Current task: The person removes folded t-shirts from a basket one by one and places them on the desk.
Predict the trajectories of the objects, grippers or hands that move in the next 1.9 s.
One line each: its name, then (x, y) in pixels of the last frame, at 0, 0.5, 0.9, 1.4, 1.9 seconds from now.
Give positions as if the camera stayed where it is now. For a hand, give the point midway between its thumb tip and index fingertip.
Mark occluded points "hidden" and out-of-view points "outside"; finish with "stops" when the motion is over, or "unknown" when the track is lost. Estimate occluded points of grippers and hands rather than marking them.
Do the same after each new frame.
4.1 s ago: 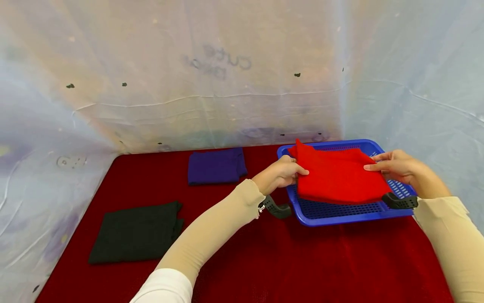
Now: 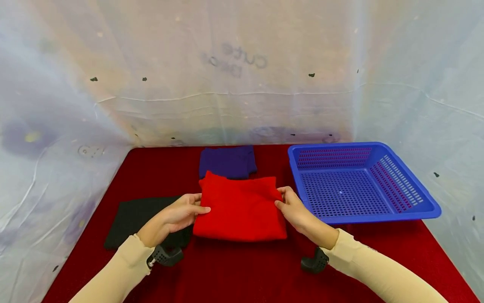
folded red t-shirt: (240, 209) (241, 216) (244, 217) stops
left hand: (208, 204) (211, 210) (214, 212) (212, 214) unknown
right hand: (273, 198) (273, 205) (276, 206) (277, 208) unknown

